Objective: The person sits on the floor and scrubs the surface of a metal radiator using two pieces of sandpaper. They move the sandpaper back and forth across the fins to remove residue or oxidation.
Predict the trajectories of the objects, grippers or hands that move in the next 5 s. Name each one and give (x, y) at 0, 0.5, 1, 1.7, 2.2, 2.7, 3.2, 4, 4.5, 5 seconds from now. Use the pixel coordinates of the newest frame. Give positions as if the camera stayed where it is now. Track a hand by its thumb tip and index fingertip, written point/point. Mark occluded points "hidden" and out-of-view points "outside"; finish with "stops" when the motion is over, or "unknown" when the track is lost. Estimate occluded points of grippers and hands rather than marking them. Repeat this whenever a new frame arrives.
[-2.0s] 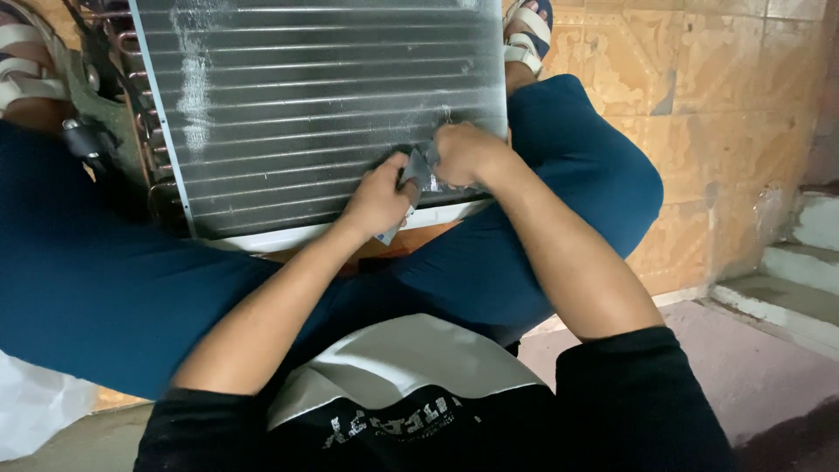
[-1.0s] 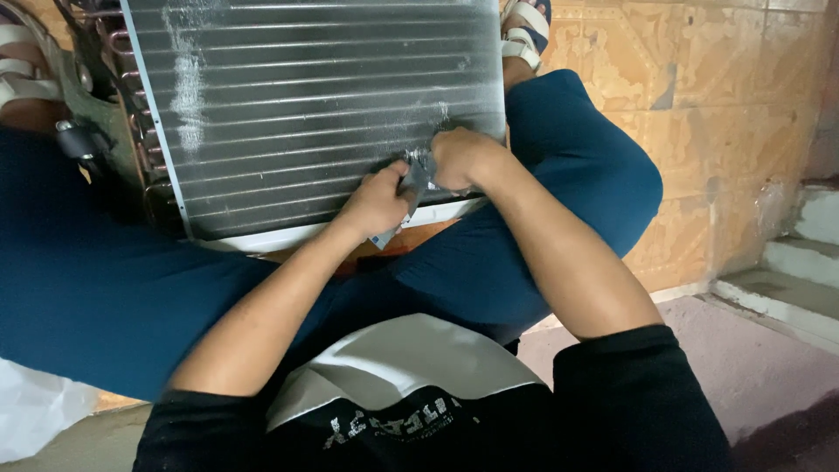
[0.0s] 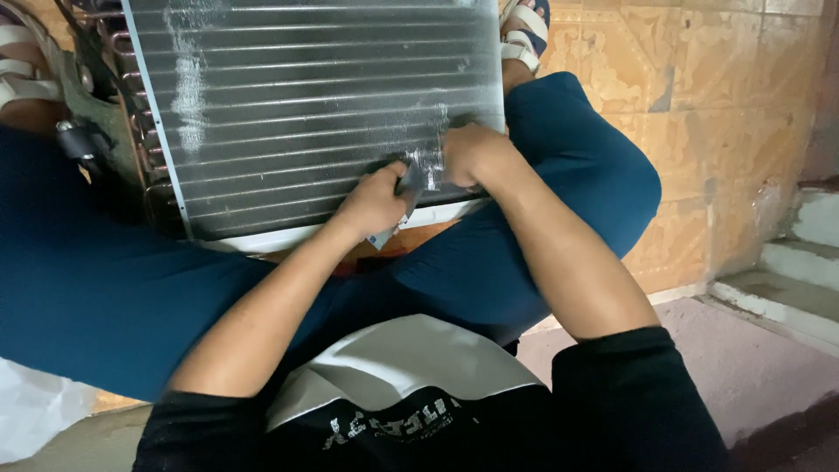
folded gray sandpaper strip with blue mark: (405, 202) (402, 190) (383, 174) (370, 180) (357, 168) (370, 195) (391, 192) (399, 200) stops
folded gray sandpaper piece: (443, 157) (441, 148) (437, 142) (439, 151) (423, 150) (430, 169) (428, 166) (427, 167) (423, 169) (422, 173)
left hand: (403, 199)/(404, 175) (407, 190)/(405, 173) (390, 173)/(395, 167) (379, 167)/(380, 162) (355, 167)/(353, 158) (368, 201)/(356, 178) (396, 196)/(388, 172) (400, 201)/(396, 183) (403, 202)/(400, 190) (401, 202)/(397, 183)
right hand: (466, 168)/(468, 174) (457, 164)/(461, 167) (444, 152)/(447, 142) (447, 162)/(450, 148) (436, 164)/(434, 151) (436, 180)/(445, 181) (434, 173)/(448, 176) (439, 177)/(448, 182) (434, 175)/(443, 182) (431, 183)/(440, 188)

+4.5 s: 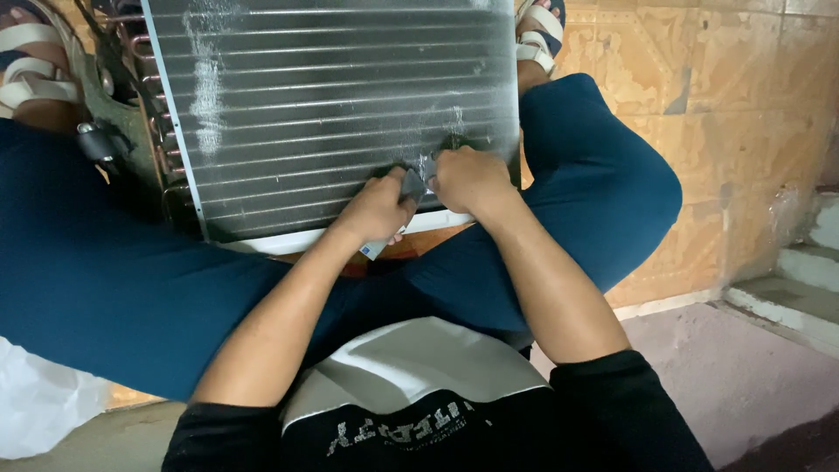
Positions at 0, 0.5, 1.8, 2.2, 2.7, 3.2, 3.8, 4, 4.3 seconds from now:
folded gray sandpaper piece: (431, 170) (430, 175) (455, 173) (449, 171) (453, 173) (451, 173) (458, 171) stops
left hand: (411, 204)/(408, 191) (409, 204)/(406, 184) (407, 203)/(408, 188) (425, 200)/(424, 185) (419, 203)/(418, 188) stops
right hand: (443, 177)/(452, 183) (440, 184)/(449, 189) (469, 178)/(476, 185) (464, 180)/(469, 184) (466, 180)/(472, 187) (466, 181)/(473, 186) (473, 183)/(477, 187) stops

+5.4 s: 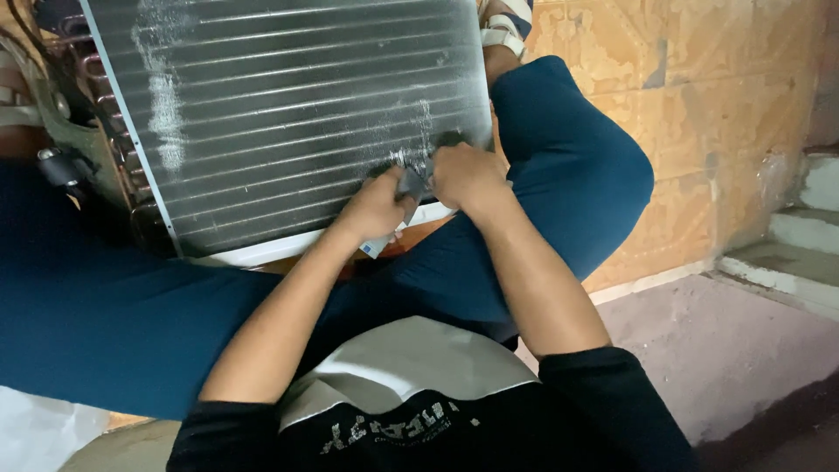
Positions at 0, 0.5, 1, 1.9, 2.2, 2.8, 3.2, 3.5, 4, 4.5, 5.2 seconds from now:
left hand: (409, 202)/(410, 186) (407, 207)/(407, 187) (412, 204)/(409, 187) (413, 211)/(406, 185) (416, 210)/(411, 200) (412, 205)/(412, 194) (415, 210)/(416, 199) (416, 211)/(416, 203) (418, 209)/(417, 198) stops

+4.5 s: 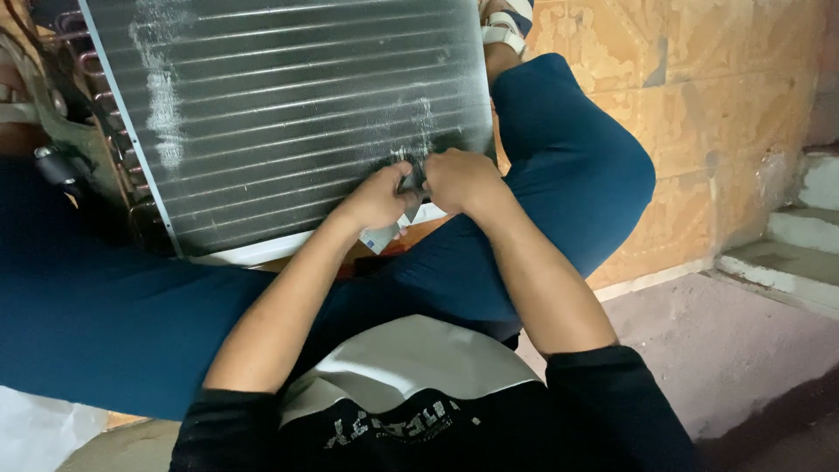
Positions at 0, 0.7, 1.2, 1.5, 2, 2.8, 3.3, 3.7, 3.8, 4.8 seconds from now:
folded gray sandpaper strip with blue mark: (404, 207) (396, 204) (400, 205) (400, 205) (400, 205) (382, 188) (365, 169) (299, 108) (277, 116) (343, 179)
folded gray sandpaper piece: (422, 174) (428, 169) (423, 171) (422, 171) (420, 173) (421, 144) (406, 133) (413, 146) (439, 134) (422, 120)
left hand: (413, 196)/(417, 190) (415, 207)/(416, 193) (417, 208)/(417, 197) (416, 206)/(419, 197) (410, 198)/(415, 188) (402, 193)/(394, 165) (384, 168)/(379, 146) (279, 135)/(297, 87) (254, 148)/(276, 101) (317, 196)/(335, 177)
right hand: (443, 181)/(447, 194) (452, 182)/(452, 185) (447, 182)/(450, 186) (445, 182)/(448, 187) (437, 176)/(443, 191) (431, 157)/(439, 149) (426, 157)/(420, 125) (437, 178)/(412, 147) (463, 155)/(446, 143) (452, 124)/(436, 119)

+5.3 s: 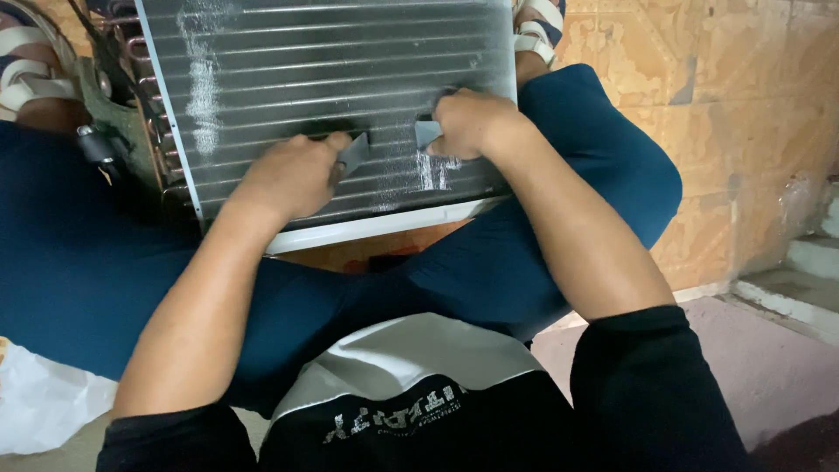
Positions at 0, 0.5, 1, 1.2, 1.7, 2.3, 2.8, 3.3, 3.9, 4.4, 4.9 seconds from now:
folded gray sandpaper strip with blue mark: (350, 157) (370, 162) (375, 186) (375, 186) (374, 184) (374, 182) (382, 191) (396, 186) stops
folded gray sandpaper piece: (430, 134) (421, 136) (421, 147) (417, 140) (413, 146) (410, 150) (423, 150) stops
left hand: (331, 168)/(342, 152) (357, 189)/(354, 151) (389, 185)/(383, 174) (384, 184)/(381, 173) (381, 182)/(375, 164) (381, 182)/(375, 164) (388, 190)/(387, 172) (399, 192)/(390, 161) (401, 188)/(394, 163) stops
right hand: (436, 151)/(451, 137) (424, 150)/(443, 150) (420, 159)/(441, 163) (420, 153)/(443, 162) (418, 159)/(444, 175) (419, 161)/(445, 175) (431, 163)/(458, 172) (434, 165)/(460, 177) stops

